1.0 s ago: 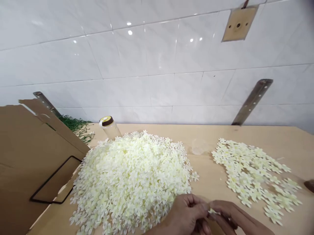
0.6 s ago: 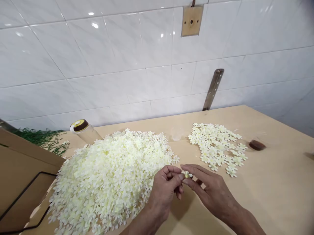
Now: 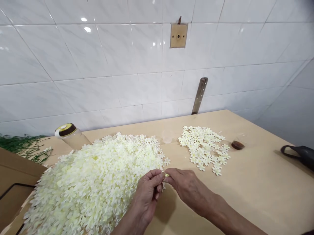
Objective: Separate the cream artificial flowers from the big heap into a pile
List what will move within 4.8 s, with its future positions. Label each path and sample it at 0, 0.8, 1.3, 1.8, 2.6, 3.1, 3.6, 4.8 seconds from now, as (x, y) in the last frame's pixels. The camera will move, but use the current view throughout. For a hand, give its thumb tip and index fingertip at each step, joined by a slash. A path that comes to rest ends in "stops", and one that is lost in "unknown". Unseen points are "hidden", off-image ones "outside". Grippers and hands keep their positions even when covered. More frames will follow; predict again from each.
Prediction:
cream artificial flower: (166, 175) hidden hidden (165, 124) (170, 122) (173, 121) (157, 128) (165, 124)
left hand: (167, 173)/(162, 174) (181, 217)/(186, 218) unknown
right hand: (167, 179)/(166, 181) (175, 156)/(179, 166) unknown

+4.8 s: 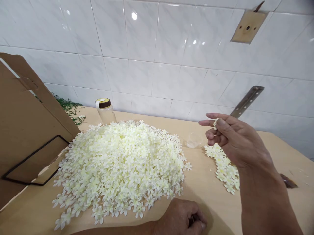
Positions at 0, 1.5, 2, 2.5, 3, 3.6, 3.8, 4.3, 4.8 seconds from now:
cream artificial flower: (216, 123) (217, 126) (197, 135) (187, 131) (202, 124) (210, 126) (206, 128) (197, 133) (194, 139)
left hand: (201, 230)/(210, 230) (199, 150)/(195, 150) (196, 130)/(196, 142) (189, 129)/(186, 141) (183, 131)/(182, 132) (191, 136)/(189, 137) (189, 134)/(188, 135) (191, 126)/(199, 136) (198, 134)/(197, 147)
right hand: (215, 119)/(209, 116) (221, 124)/(212, 123) (203, 129)/(193, 135) (188, 136)/(180, 119) (205, 124)/(194, 130) (208, 124)/(198, 122) (211, 125)/(200, 130) (198, 136)/(196, 111) (194, 144)/(192, 113)

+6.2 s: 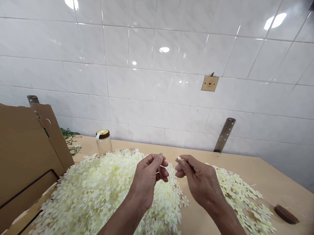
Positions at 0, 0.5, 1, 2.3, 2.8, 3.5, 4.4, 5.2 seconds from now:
cream artificial flower: (179, 159) (180, 164) (176, 162) (197, 157) (193, 157) (190, 156) (175, 160) (174, 161)
left hand: (163, 154)/(165, 162) (163, 154)/(165, 162) (173, 158)/(179, 169) (173, 162)/(173, 167) (175, 164)/(176, 169) (179, 168)/(181, 172) (177, 162)/(177, 163) (174, 162)/(175, 165)
right hand: (182, 160)/(177, 163) (179, 167)/(176, 163) (180, 165)/(172, 154) (191, 159)/(191, 153) (196, 157)/(188, 153) (191, 157)/(187, 152) (179, 162)/(176, 156) (175, 162)/(173, 168)

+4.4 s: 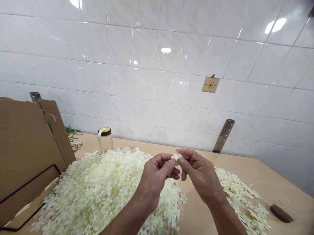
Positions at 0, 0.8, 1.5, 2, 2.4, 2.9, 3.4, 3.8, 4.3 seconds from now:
cream artificial flower: (176, 157) (175, 158) (172, 162) (172, 161) (178, 164) (169, 157) (170, 162) (173, 159) (175, 161)
left hand: (178, 158)/(178, 160) (175, 158)/(176, 161) (172, 157)/(169, 169) (172, 161)/(173, 167) (180, 163)/(176, 171) (171, 157)/(167, 161) (172, 159)/(173, 165) (174, 161)/(177, 164) (173, 161)/(174, 165)
right hand: (180, 159)/(177, 154) (176, 159)/(174, 164) (174, 165)/(170, 173) (176, 167)/(167, 156) (180, 170)/(171, 150) (180, 164)/(176, 155) (174, 164)/(171, 162) (177, 160)/(175, 162) (180, 155)/(181, 160)

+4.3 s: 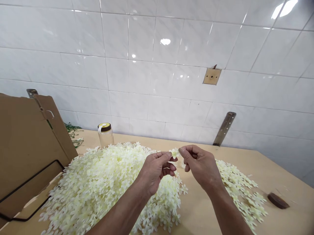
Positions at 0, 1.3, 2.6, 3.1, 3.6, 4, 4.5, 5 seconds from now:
cream artificial flower: (175, 153) (180, 182) (182, 189) (178, 192) (172, 193) (167, 193) (167, 197) (169, 197)
left hand: (173, 153)/(175, 158) (178, 182)/(179, 189) (185, 188)/(181, 191) (180, 193)/(175, 191) (171, 192)/(168, 194) (166, 188)/(165, 192) (168, 191)/(167, 197) (169, 192)/(168, 199)
right hand: (180, 148)/(181, 153) (184, 181)/(183, 191) (185, 182)/(182, 195) (185, 180)/(182, 191) (182, 182)/(177, 184) (173, 192)/(168, 190) (168, 197)/(168, 204) (172, 193)/(175, 209)

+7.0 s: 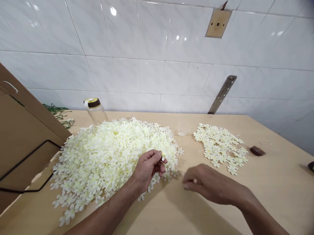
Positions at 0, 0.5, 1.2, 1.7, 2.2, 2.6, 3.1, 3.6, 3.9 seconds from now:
cream artificial flower: (195, 181) (166, 157) (166, 156) hidden hidden hidden hidden hidden hidden
left hand: (163, 152)/(162, 160) (164, 153)/(163, 162) (165, 153)/(167, 161) (168, 156)/(168, 161) (170, 157)/(168, 161) (170, 160)/(167, 162) (169, 157)/(168, 163) stops
right hand: (185, 179)/(189, 183) (166, 159)/(163, 153) (169, 155)/(166, 157) (169, 154)/(166, 157) (170, 155)/(168, 159) (170, 151)/(170, 161) (170, 154)/(169, 159) (178, 148)/(175, 145) (169, 157)/(166, 162)

